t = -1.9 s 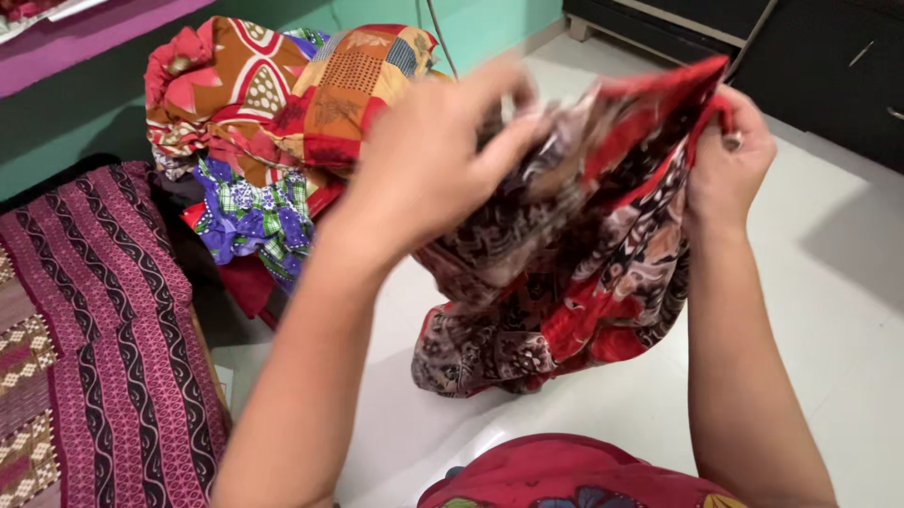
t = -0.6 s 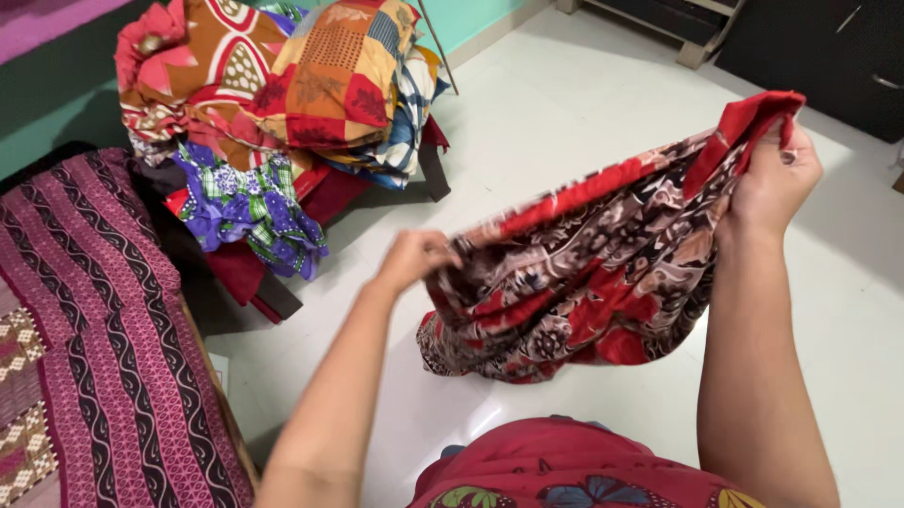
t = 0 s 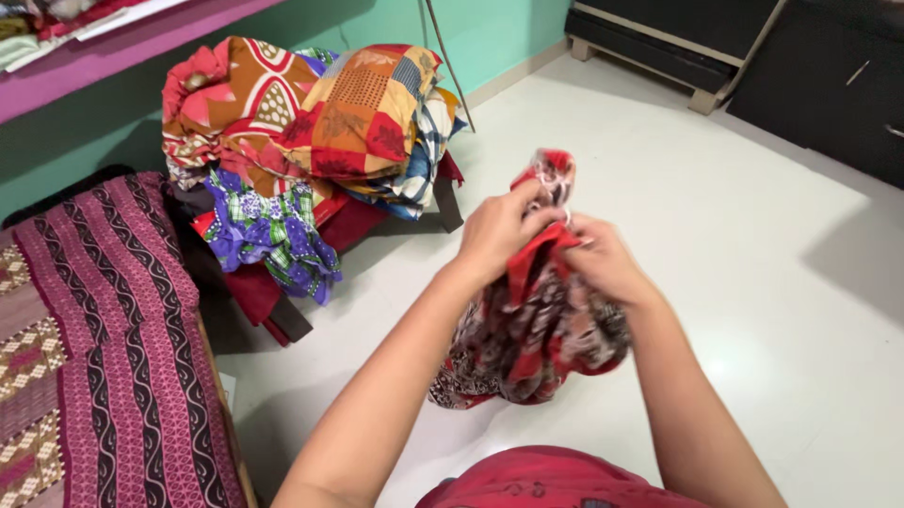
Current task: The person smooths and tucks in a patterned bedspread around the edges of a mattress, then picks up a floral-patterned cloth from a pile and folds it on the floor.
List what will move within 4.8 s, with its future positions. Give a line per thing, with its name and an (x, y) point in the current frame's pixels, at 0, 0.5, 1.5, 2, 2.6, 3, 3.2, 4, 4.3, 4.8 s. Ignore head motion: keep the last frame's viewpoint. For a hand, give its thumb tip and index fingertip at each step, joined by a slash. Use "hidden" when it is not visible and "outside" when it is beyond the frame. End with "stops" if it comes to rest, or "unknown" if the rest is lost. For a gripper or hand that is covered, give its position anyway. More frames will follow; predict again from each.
red rose floral-patterned cloth: (537, 310) (560, 295) (553, 282) (540, 291) (486, 358) (496, 354) (503, 354) (527, 351) (516, 345) (509, 345)
left hand: (551, 209)/(540, 197) (511, 280)/(490, 262) (461, 347)/(501, 395) (343, 230)/(353, 225) (477, 199)/(476, 204) (494, 244)/(479, 221) (511, 242)/(494, 240) (548, 272)/(538, 250) (527, 260)/(515, 240) (520, 240)/(519, 238)
right hand: (567, 245)/(553, 232) (593, 211)/(587, 202) (599, 178)/(595, 176) (594, 206)/(589, 202) (512, 292)/(507, 282) (524, 273)/(521, 282) (511, 282)/(519, 286) (579, 199)/(549, 237) (547, 260)/(546, 246) (532, 250)/(538, 242)

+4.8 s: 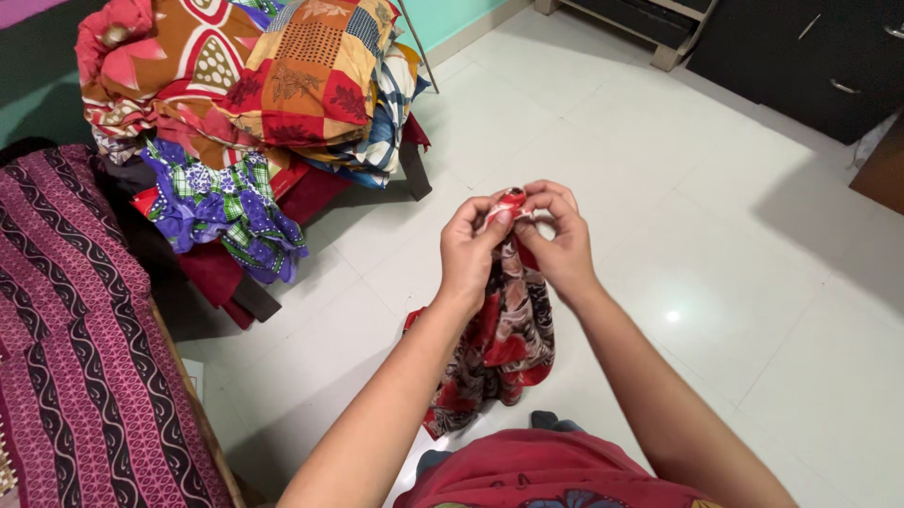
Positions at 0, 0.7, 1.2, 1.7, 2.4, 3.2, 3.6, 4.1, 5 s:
red rose floral-patterned cloth: (497, 322) (541, 275) (489, 256) (473, 269) (504, 263) (504, 239) (494, 246) (498, 285) (474, 272)
left hand: (504, 213)/(504, 211) (406, 331)/(410, 316) (195, 314)/(182, 321) (441, 157)/(419, 144) (473, 250)/(478, 223) (385, 243)/(390, 228) (393, 142)/(402, 153) (506, 140)/(501, 118) (380, 297)/(380, 283)
right hand: (517, 223)/(523, 214) (677, 43)/(706, 54) outside (483, 83)/(493, 58) (527, 108)/(524, 93) outside outside (516, 142)/(500, 118) (495, 97)/(496, 72)

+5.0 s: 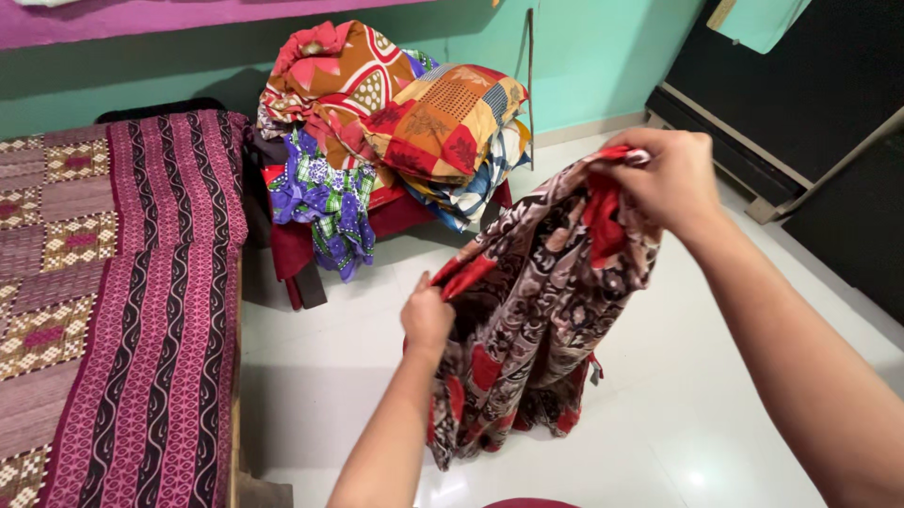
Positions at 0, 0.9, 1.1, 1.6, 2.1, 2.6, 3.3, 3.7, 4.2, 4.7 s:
red rose floral-patterned cloth: (530, 303) (529, 322) (535, 323) (525, 288) (518, 201) (551, 209) (548, 216) (563, 214) (558, 214) (550, 146)
left hand: (438, 301)/(442, 290) (558, 217)/(567, 201) (499, 261)/(516, 221) (367, 287)/(368, 283) (341, 9)/(351, 3) outside (588, 124)/(594, 99) (579, 113)/(586, 86) (513, 285)/(498, 276) outside
right hand: (602, 165)/(608, 148) (563, 230)/(563, 211) (557, 211)/(563, 195) (601, 178)/(603, 165) (689, 41)/(704, 21) (592, 105)/(573, 90) (595, 108)/(599, 126) (578, 94)/(566, 110) (616, 29)/(597, 61) (692, 121)/(720, 57)

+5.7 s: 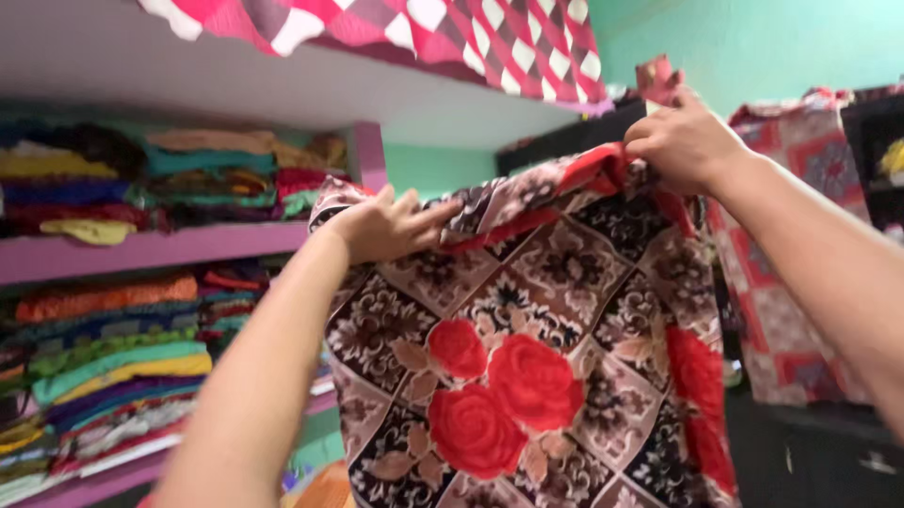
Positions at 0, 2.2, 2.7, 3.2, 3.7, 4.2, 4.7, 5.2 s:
red rose floral-patterned cloth: (537, 367) (692, 323) outside outside outside outside outside outside
left hand: (413, 233)/(434, 221) (499, 222)/(486, 211) outside outside outside outside outside outside
right hand: (659, 168)/(638, 162) outside outside outside outside outside outside outside

